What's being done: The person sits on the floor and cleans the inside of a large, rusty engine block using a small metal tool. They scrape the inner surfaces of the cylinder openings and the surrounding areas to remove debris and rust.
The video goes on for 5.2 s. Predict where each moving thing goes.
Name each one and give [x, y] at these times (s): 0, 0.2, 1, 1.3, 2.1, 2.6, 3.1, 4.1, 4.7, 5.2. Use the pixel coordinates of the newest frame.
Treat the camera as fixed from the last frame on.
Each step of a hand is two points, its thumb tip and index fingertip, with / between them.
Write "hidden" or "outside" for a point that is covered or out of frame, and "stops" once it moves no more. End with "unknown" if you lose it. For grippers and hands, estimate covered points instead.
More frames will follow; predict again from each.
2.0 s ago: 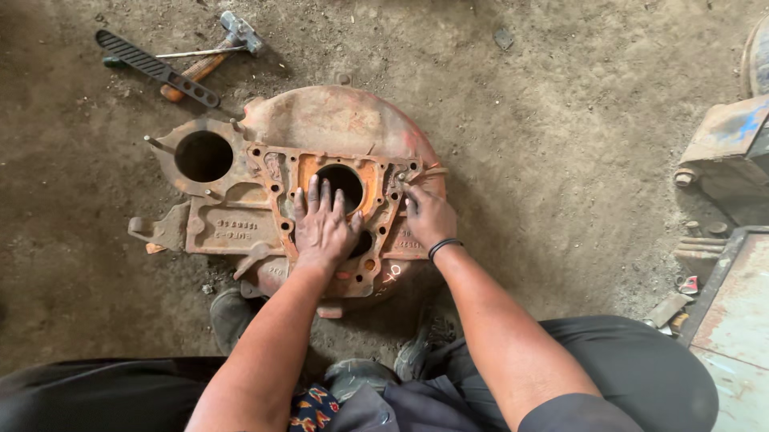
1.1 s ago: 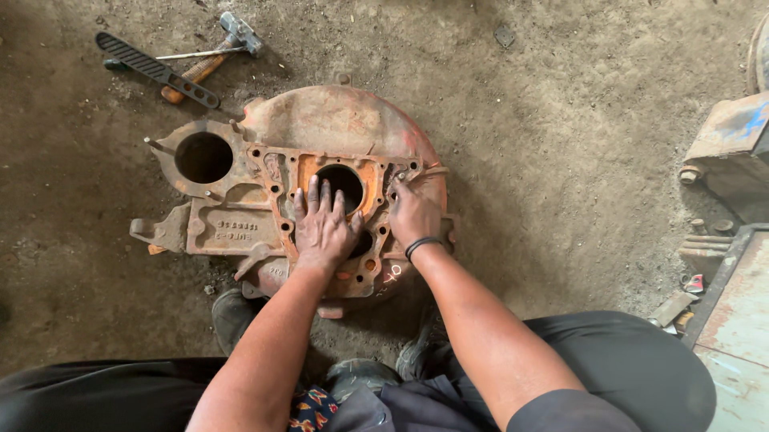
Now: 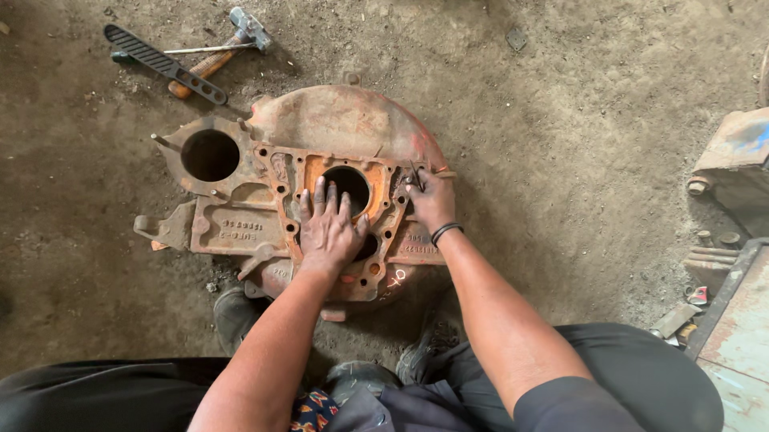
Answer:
small metal scraper blade: [417, 179] [416, 177] [411, 182] [412, 178] [395, 197] [389, 205] [391, 195] [374, 197] [405, 189] [382, 214]
left hand: [363, 216]/[344, 189] [364, 216]/[344, 189] [354, 175]/[334, 152] [343, 191]/[324, 157] [339, 266]/[290, 203] stops
right hand: [408, 185]/[415, 173] [409, 185]/[412, 180] [408, 188]/[415, 186] [408, 182]/[413, 181] [399, 197]/[398, 193] [392, 203]/[395, 202] [387, 193]/[395, 199] [381, 207]/[394, 196] [401, 192]/[416, 196] [379, 215]/[392, 217]

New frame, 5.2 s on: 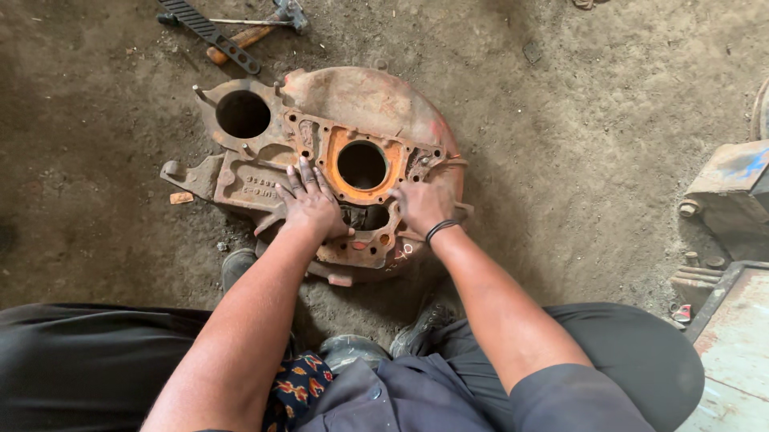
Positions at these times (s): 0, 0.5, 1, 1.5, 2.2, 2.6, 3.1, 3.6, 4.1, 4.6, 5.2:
small metal scraper blade: [395, 192] [402, 184] [398, 187] [383, 198] [370, 203] [400, 190] [381, 201] [398, 189] [365, 205] [389, 194] [381, 197]
right hand: [393, 192]/[404, 196] [403, 179]/[406, 183] [408, 188]/[404, 190] [391, 197]/[394, 199] [378, 201]/[382, 204] [400, 185]/[405, 192] [391, 203]/[395, 204] [401, 185]/[405, 192] [374, 206]/[380, 210] [393, 191]/[395, 195] [388, 191]/[387, 199]

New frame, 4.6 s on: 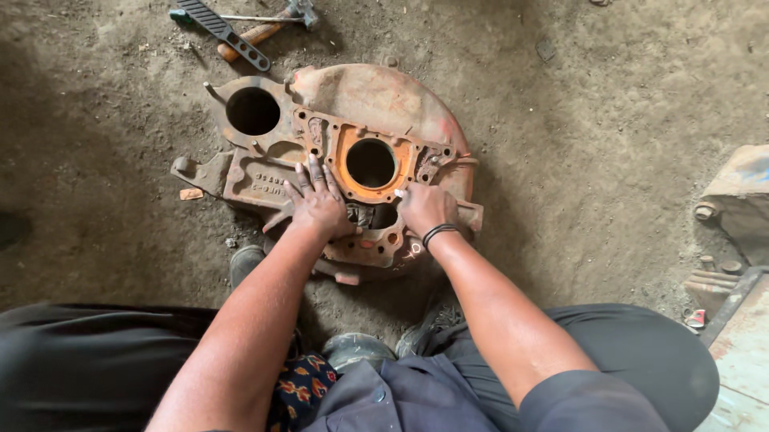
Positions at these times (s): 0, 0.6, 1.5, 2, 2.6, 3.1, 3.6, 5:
small metal scraper blade: [400, 193] [391, 196] [365, 205] [382, 199] [361, 199] [383, 198] [382, 198] [422, 175]
right hand: [404, 191]/[406, 195] [399, 191]/[398, 198] [374, 203]/[378, 211] [392, 193]/[393, 201] [370, 197]/[375, 205] [389, 195]/[393, 205] [395, 204]/[396, 207] [427, 166]/[430, 170]

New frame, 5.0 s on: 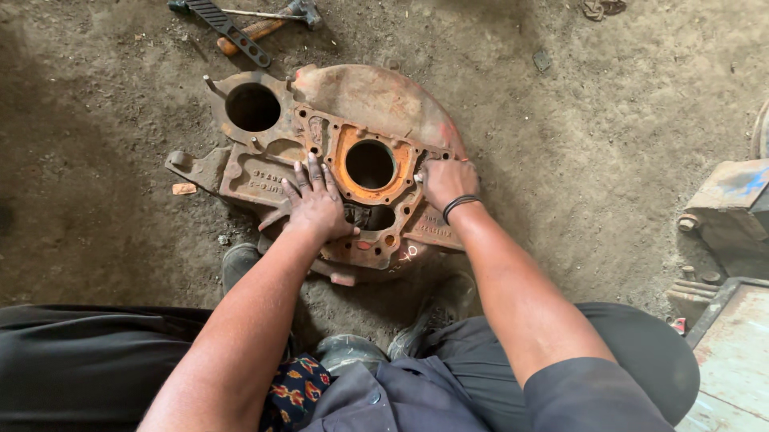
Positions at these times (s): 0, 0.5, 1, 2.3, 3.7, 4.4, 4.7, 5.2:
small metal scraper blade: [419, 178] [412, 181] [408, 177] [399, 186] [383, 191] [376, 170] [374, 190] [367, 188]
right hand: [425, 170]/[428, 174] [411, 178]/[418, 182] [415, 175]/[415, 176] [402, 192]/[398, 183] [385, 203]/[386, 191] [372, 183]/[377, 184] [371, 201]/[375, 190] [381, 197]/[378, 194]

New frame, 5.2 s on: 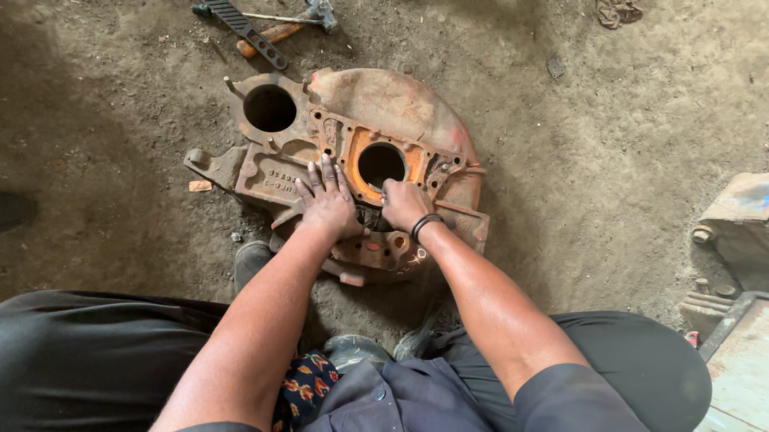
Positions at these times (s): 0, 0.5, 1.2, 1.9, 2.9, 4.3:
small metal scraper blade: [376, 190] [402, 158] [360, 176] [409, 149] [370, 139] [381, 202]
left hand: [367, 232]/[334, 164] [367, 232]/[332, 164] [361, 219]/[333, 163] [365, 231]/[331, 163] [362, 232]/[331, 163] [318, 177]/[305, 176]
right hand: [390, 199]/[387, 196] [394, 156]/[395, 163] [355, 180]/[357, 182] [414, 140]/[407, 150] [363, 141]/[376, 157] [384, 212]/[391, 202]

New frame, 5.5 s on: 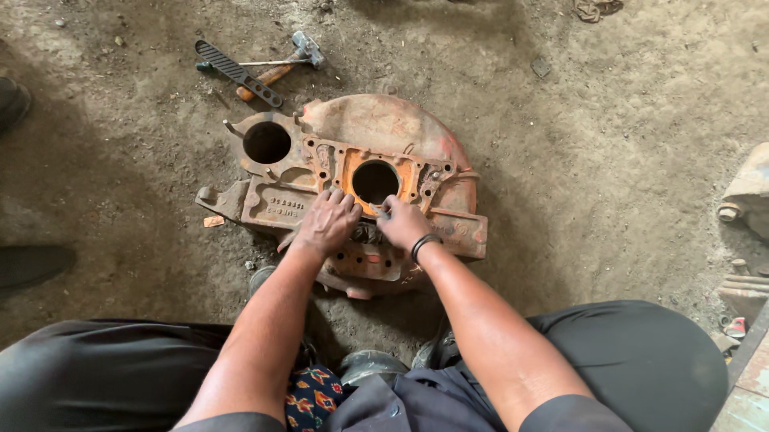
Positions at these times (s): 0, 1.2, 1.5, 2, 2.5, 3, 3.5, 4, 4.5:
small metal scraper blade: [377, 208] [369, 213] [364, 213] [368, 216] [358, 215] [366, 218] [364, 208] [359, 211] [366, 210]
left hand: [350, 217]/[351, 214] [354, 224]/[316, 172] [354, 232]/[315, 174] [354, 240]/[315, 177] [354, 240]/[316, 178] [349, 237]/[316, 179] [341, 214]/[317, 165] [346, 233]/[319, 173] [343, 231]/[318, 174]
right hand: [380, 218]/[386, 209] [380, 240]/[371, 215] [378, 227]/[365, 214] [382, 227]/[370, 215] [370, 224]/[360, 216] [376, 225]/[366, 217] [372, 225]/[362, 216] [372, 219]/[362, 210] [378, 219]/[367, 210]

